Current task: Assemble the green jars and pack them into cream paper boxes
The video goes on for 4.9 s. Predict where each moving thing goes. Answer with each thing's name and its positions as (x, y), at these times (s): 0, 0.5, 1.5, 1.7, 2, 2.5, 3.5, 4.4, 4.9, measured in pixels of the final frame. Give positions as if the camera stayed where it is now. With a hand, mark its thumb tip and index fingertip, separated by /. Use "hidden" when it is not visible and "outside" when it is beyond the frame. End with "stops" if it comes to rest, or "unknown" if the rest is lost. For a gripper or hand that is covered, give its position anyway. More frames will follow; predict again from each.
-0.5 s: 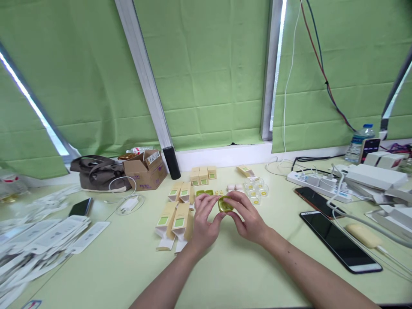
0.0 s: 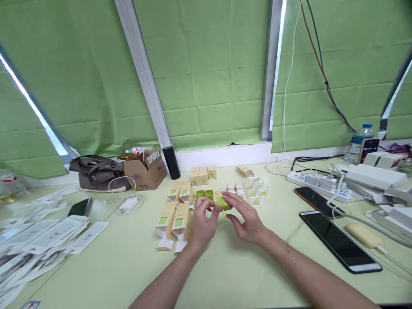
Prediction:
green square jar shell: (222, 204) (222, 207) (221, 202) (219, 200) (217, 199) (214, 199) (215, 199) (217, 199) (218, 201)
small white inner jar: hidden (233, 200) (233, 200) (233, 200) (233, 200) (236, 189) (240, 189) (228, 198) (226, 201)
left hand: (219, 204)/(216, 211) (214, 201)/(218, 222) (223, 208)/(220, 193) (216, 201)/(218, 191) (214, 200)/(217, 192) (212, 199)/(213, 191) (213, 200)/(214, 191) (215, 199)/(214, 192) (220, 204)/(217, 195)
right hand: (232, 214)/(224, 198) (224, 215)/(220, 201) (236, 194)/(234, 194) (239, 198)/(237, 195) (238, 202)/(234, 197) (238, 189)/(235, 190) (241, 194)/(240, 184) (228, 202)/(230, 194) (226, 203)/(227, 197)

